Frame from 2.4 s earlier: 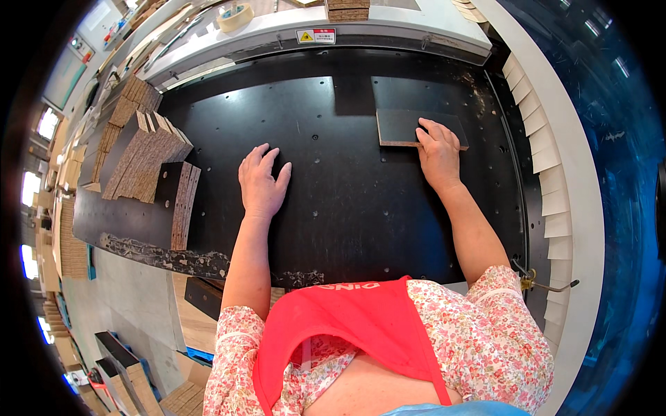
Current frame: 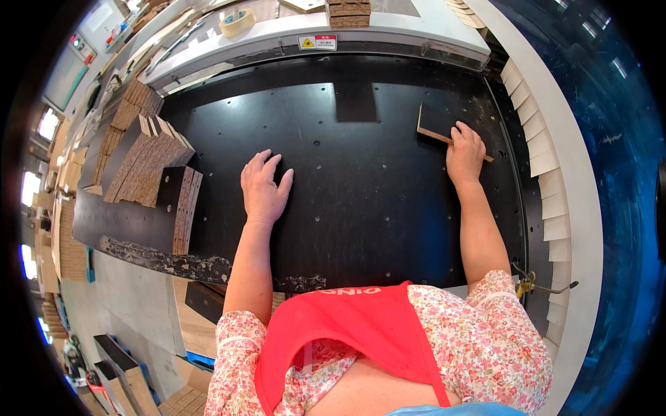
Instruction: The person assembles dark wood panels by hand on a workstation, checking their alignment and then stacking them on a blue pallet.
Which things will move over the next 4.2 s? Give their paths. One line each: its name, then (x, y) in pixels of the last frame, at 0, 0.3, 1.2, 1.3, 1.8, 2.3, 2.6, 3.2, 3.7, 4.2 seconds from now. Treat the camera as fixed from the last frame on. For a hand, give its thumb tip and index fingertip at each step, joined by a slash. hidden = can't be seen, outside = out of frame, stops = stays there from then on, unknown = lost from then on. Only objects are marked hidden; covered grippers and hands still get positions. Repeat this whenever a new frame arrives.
dark wood panel: (452, 130) (451, 130) (451, 130) (450, 130) (451, 130) (450, 130) (450, 130) (450, 130) (451, 130) (346, 158)

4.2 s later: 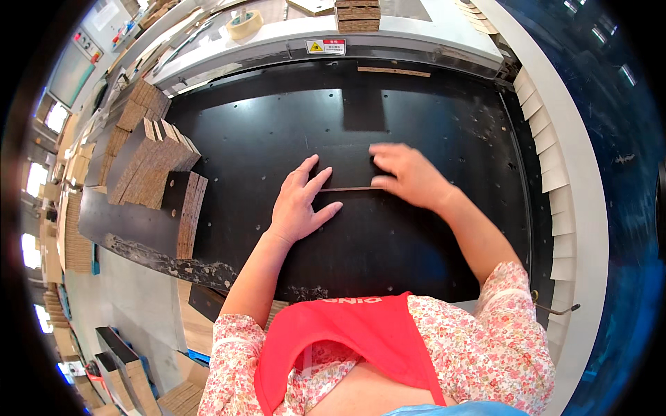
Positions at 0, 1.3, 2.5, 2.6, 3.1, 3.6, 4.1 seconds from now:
dark wood panel: (354, 167) (389, 162) (476, 79) (478, 78) (485, 78) (484, 81) (490, 81)
dark wood panel with two holes: (394, 66) (313, 136) (293, 151) (294, 151) (292, 150) (297, 149) (315, 148)
left hand: (335, 203)/(328, 169) (324, 192)/(312, 164) (287, 189)/(280, 169) (287, 188)/(281, 168) (286, 188)/(280, 167) (296, 185)/(287, 163) (310, 185)/(302, 163)
right hand: (379, 175)/(385, 161) (386, 185)/(388, 168) (490, 88)/(489, 83) (489, 87)/(491, 85) (453, 75)/(475, 86) (462, 82)/(477, 89) (333, 153)/(325, 117)

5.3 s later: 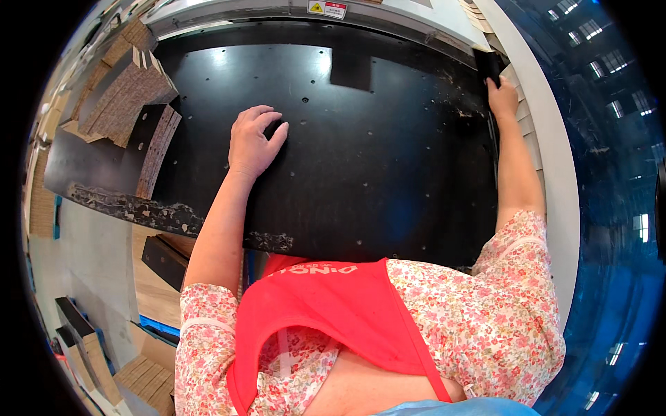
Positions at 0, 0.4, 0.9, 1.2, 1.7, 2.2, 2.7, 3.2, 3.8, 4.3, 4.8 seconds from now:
dark wood panel with two holes: (488, 69) (457, 69) (435, 73) (406, 100) (222, 181) (129, 239) (142, 146) (139, 148) (159, 188) (176, 198) (155, 165)
stack of dark drilled panels: (150, 148) (150, 148) (150, 148) (150, 148) (150, 148) (150, 148) (150, 148) (150, 148) (133, 184) (146, 175) (171, 184)
left hand: (281, 126)/(277, 115) (281, 124)/(277, 116) (284, 123)/(281, 116) (285, 124)/(276, 111) (225, 211)/(210, 203) (117, 268)/(118, 254) (117, 158)/(123, 155) (118, 183)/(131, 183) (157, 220)/(156, 211) (164, 223)/(142, 228) (128, 188)/(131, 202)
right hand: (485, 78)/(496, 77) (457, 74)/(463, 76) (446, 88)/(453, 84) (421, 107)/(417, 97) (246, 150)/(220, 143) (239, 160)/(229, 148) (240, 164)/(235, 153) (171, 97)/(196, 84) (180, 153)/(185, 149) (201, 167)/(203, 157) (164, 134)/(182, 133)

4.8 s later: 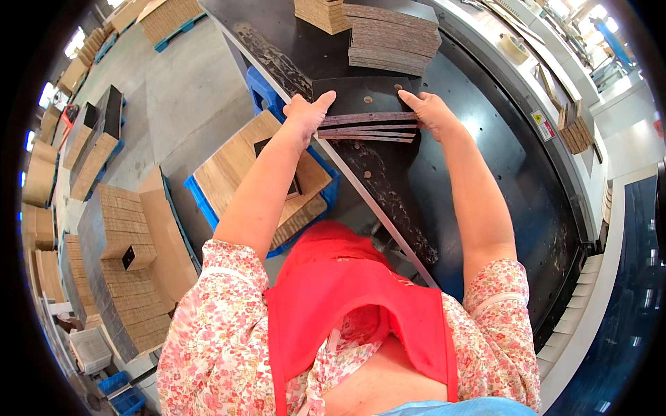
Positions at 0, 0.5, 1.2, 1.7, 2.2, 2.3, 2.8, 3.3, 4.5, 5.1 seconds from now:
dark wood panel with two holes: (366, 101) (366, 128) (391, 156) (349, 171) (273, 175) (273, 170) (275, 160) (271, 162) (227, 172) (218, 172)
stack of dark drilled panels: (366, 127) (367, 117) (391, 137) (344, 152) (274, 174) (275, 170) (277, 161) (272, 163) (233, 176) (224, 176)
short stack of dark drilled panels: (279, 170) (279, 170) (279, 170) (279, 170) (279, 170) (279, 170) (279, 170) (247, 174) hidden hidden
left hand: (333, 90)/(306, 98) (340, 128)/(328, 112) (373, 167)/(327, 114) (331, 174)/(290, 156) (278, 192)/(281, 195) (284, 188)/(290, 193) (292, 178)/(305, 189) (286, 183)/(301, 187) (209, 168)/(235, 169) (196, 177)/(224, 173)
right hand: (399, 92)/(405, 105) (407, 125)/(410, 110) (417, 158)/(435, 117) (386, 139)/(381, 107) (271, 144)/(275, 140) (269, 144)/(273, 141) (268, 140)/(273, 137) (267, 135)/(273, 121) (247, 143)/(237, 162) (241, 142)/(234, 161)

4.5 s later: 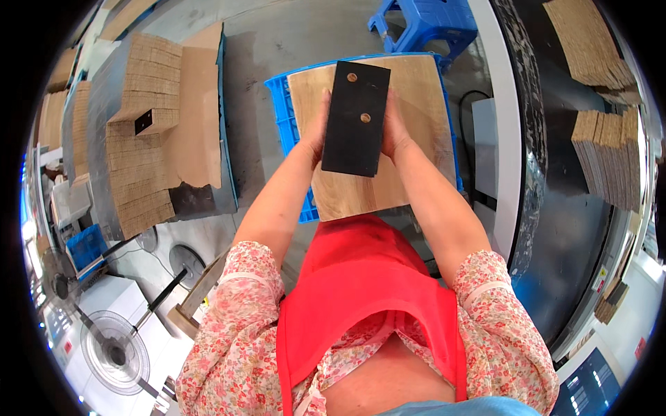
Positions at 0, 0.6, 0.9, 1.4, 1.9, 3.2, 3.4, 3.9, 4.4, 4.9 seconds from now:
dark wood panel with two holes: (356, 118) (338, 109) (335, 110) (329, 108) (335, 108) (334, 112) (336, 112) stops
stack of dark drilled panels: (356, 121) (340, 113) (335, 112) (330, 110) (333, 110) (331, 114) (333, 113) stops
left hand: (323, 88)/(352, 100) (295, 88)/(333, 96) (298, 134)/(327, 124) (305, 144)/(327, 132) (299, 124)/(330, 122) (303, 97)/(331, 102) (301, 117)/(326, 112) (286, 110)/(298, 105) (312, 104)/(307, 85) (313, 112)/(306, 88)
right hand: (395, 86)/(358, 91) (387, 79)/(354, 86) (374, 136)/(349, 132) (365, 141)/(342, 140) (377, 127)/(342, 126) (380, 106)/(340, 110) (383, 121)/(344, 121) (387, 122)/(387, 121) (506, 119)/(509, 98) (506, 127)/(503, 106)

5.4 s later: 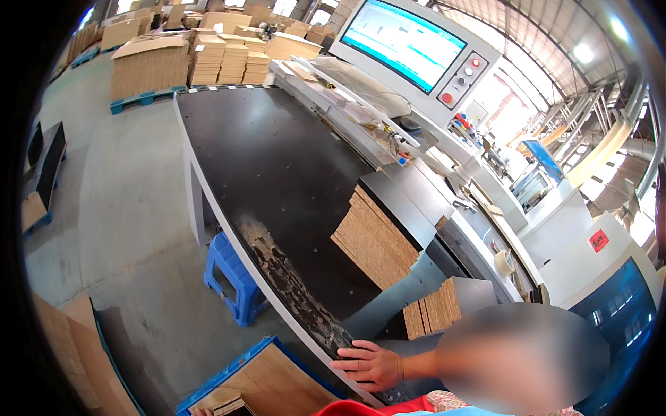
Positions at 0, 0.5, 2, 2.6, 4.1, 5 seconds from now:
left hand: (216, 414)/(196, 400) (208, 396)/(189, 380) (209, 390)/(191, 374) (210, 390)/(193, 373) (212, 391)/(196, 373) outside/(199, 403)
right hand: (357, 384)/(345, 374) (352, 387)/(343, 382) (360, 394)/(344, 387) (362, 395)/(346, 389) (350, 389)/(340, 383) (349, 374)/(337, 366)

